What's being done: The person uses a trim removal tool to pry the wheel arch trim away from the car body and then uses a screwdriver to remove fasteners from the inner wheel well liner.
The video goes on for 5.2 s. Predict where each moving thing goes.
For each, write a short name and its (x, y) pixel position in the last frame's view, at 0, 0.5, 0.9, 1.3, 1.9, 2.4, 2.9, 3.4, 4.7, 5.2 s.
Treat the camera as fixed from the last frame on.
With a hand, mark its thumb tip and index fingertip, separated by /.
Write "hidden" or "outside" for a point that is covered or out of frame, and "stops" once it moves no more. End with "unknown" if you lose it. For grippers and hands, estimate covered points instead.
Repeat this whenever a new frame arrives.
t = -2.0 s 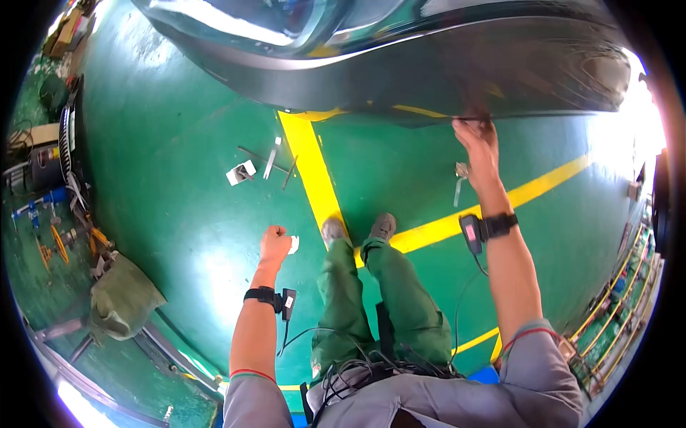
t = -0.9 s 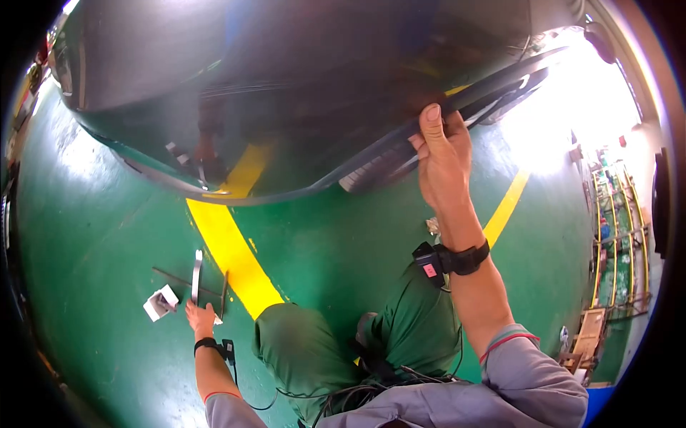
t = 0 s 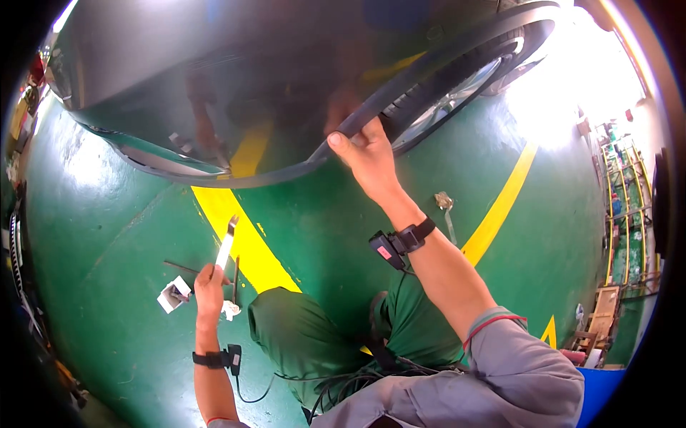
flat metal trim removal tool: (224, 253) (319, 227) (294, 225) (293, 223) (302, 220) (306, 217) (319, 212) (353, 202) (338, 207) (302, 253)
left hand: (219, 264)/(221, 279) (294, 239)/(302, 258) (266, 252)/(279, 268) (281, 257)/(278, 263) (293, 256)/(291, 272) (281, 254)/(291, 265) (293, 244)/(307, 262) (352, 220)/(365, 222) (348, 220)/(360, 232) (312, 258)/(320, 264)
right hand: (330, 133)/(341, 113) (335, 131)/(335, 118) (340, 133)/(335, 122) (341, 134)/(336, 124) (324, 159)/(328, 135) (320, 163)/(332, 144) (328, 159)/(333, 142) (336, 156)/(336, 142) (312, 166)/(331, 143) (317, 165)/(323, 139)

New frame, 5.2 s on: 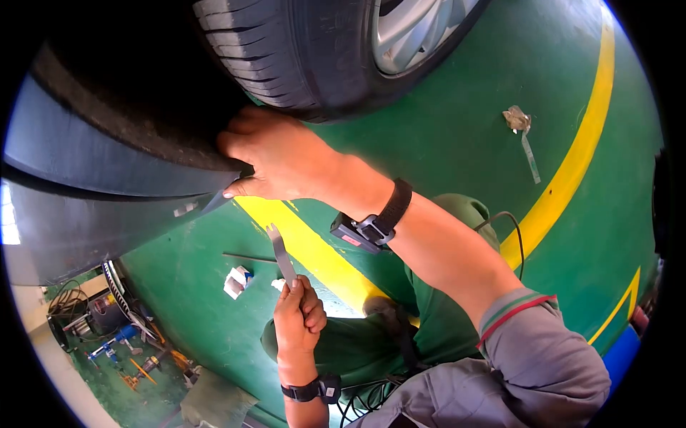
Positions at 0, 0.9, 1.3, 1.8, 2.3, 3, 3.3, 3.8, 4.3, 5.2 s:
flat metal trim removal tool: (287, 271) (310, 242) (315, 255) (321, 240) (321, 240) (321, 240) (321, 240) (321, 240) (321, 240) (324, 223)
left hand: (296, 276)/(305, 283) (320, 253)/(323, 252) (289, 244)/(289, 251) (211, 190)/(215, 148) (187, 232)/(218, 169) (183, 252)/(210, 180) (175, 246)/(203, 182) (193, 199)/(206, 175) (238, 130)/(239, 143) (326, 243)/(312, 240)
right hand: (235, 192)/(231, 152) (220, 202)/(217, 147) (200, 199)/(218, 149) (199, 183)/(196, 129) (192, 209)/(183, 130) (170, 216)/(173, 156) (166, 204)/(186, 160) (145, 145)/(172, 153) (162, 153)/(192, 148) (189, 167)/(211, 152)

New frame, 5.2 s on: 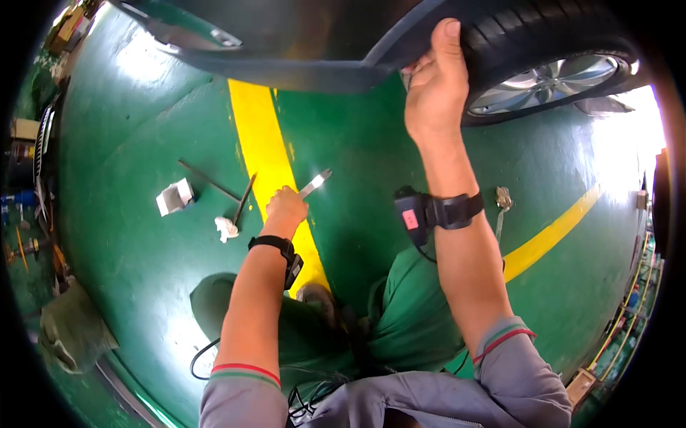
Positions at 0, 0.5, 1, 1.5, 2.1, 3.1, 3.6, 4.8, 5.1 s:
flat metal trim removal tool: (307, 189) (310, 199) (305, 198) (302, 196) (335, 185) (362, 174) (354, 169) (354, 118) (354, 112)
black plastic wheel arch trim: (413, 32) (413, 32) (413, 32) (413, 32) (413, 32) (413, 32) (413, 32) (451, 6) outside
left hand: (302, 208)/(287, 198) (300, 210)/(296, 199) (301, 213)/(294, 202) (301, 214)/(293, 202) (344, 186)/(347, 188) (393, 132)/(394, 142) (385, 120)/(387, 130) (357, 121)/(363, 130) (355, 116)/(353, 120)
right hand: (444, 24)/(408, 33) (443, 22)/(408, 32) (445, 14)/(400, 35) (448, 10)/(399, 32) (436, 19)/(420, 64) (435, 17)/(417, 59) (430, 15)/(416, 59) (446, 28)/(415, 50) (364, 52)/(410, 33)

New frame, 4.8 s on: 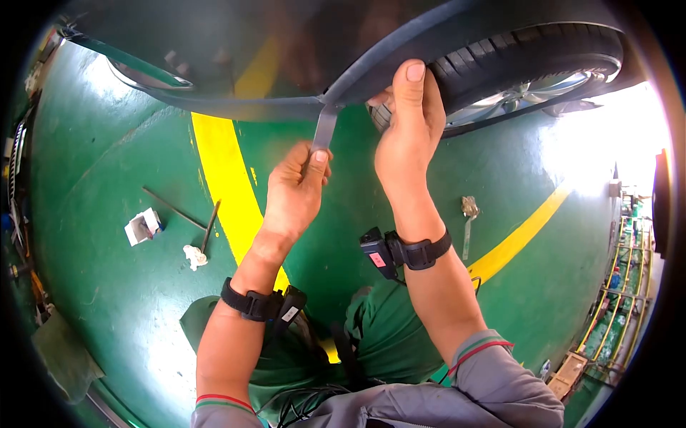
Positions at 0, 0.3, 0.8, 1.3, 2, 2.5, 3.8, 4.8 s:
flat metal trim removal tool: (320, 144) (319, 137) (322, 135) (320, 136) (321, 144) (345, 176) (307, 155) (340, 141)
black plastic wheel arch trim: (429, 34) (463, 23) (495, 20) (492, 24) (492, 35) (512, 32) (524, 23) (525, 26)
left hand: (323, 151)/(329, 160) (321, 146)/(319, 148) (319, 141)/(316, 141) (319, 144)/(314, 147) (322, 154)/(317, 163) (352, 189)/(345, 196) (328, 161)/(323, 165) (366, 128)/(361, 117)
right hand: (421, 63)/(385, 82) (330, 89)/(380, 63) (335, 91)/(381, 71) (337, 91)/(383, 69) (343, 93)/(381, 79) (330, 92)/(381, 90) (367, 70)/(417, 52) (370, 75)/(416, 63)

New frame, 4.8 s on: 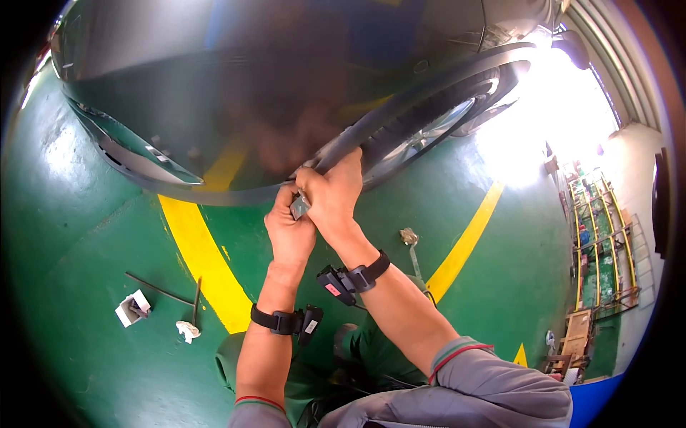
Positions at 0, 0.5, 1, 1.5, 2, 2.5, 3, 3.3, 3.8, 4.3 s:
flat metal trim removal tool: (299, 208) (312, 209) (312, 205) (314, 204) (313, 212) (280, 239) (303, 199) (315, 187) (331, 163) (338, 152)
black plastic wheel arch trim: (397, 107) (394, 111) (398, 110) (396, 109) (402, 107) (415, 100) (417, 95) (412, 110) stops
left hand: (313, 197)/(309, 191) (305, 196)/(301, 185) (306, 196)/(301, 181) (299, 205)/(302, 181) (304, 201)/(301, 183) (282, 257)/(274, 243) (296, 222)/(291, 204) (303, 238)/(302, 179) (324, 218)/(314, 154) (339, 198)/(317, 147)
right hand: (311, 166)/(335, 152) (321, 153)/(354, 145) (330, 148)/(357, 145) (328, 149)/(355, 144) (323, 148)/(352, 145) (323, 145)/(357, 139) (319, 149)/(349, 134) (318, 150)/(343, 137) (312, 151)/(343, 137) (310, 151)/(344, 136)

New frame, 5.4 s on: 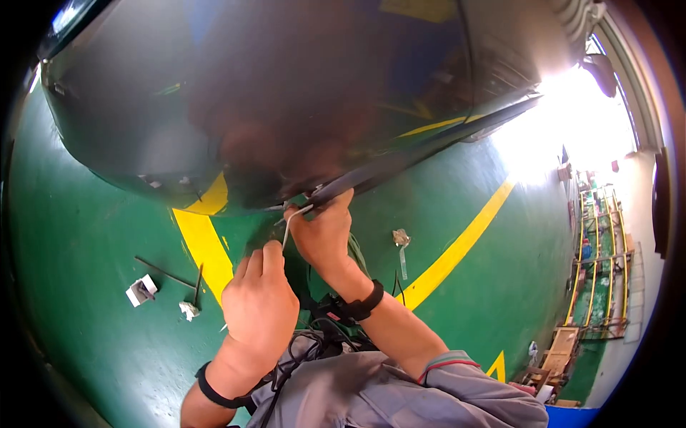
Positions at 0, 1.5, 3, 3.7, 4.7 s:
flat metal trim removal tool: (285, 238) (287, 229) (331, 224) (376, 195) (376, 184)
black plastic wheel arch trim: (402, 158) (397, 161) (405, 140) (424, 136) (421, 143)
left hand: (280, 264)/(279, 253) (298, 228)/(294, 231) (321, 267)/(323, 242) (368, 240)/(350, 202) (379, 242)/(368, 191)
right hand: (291, 204)/(322, 186) (319, 189)/(350, 178) (322, 185)/(348, 172) (363, 165)/(336, 185) (363, 174)/(329, 179)

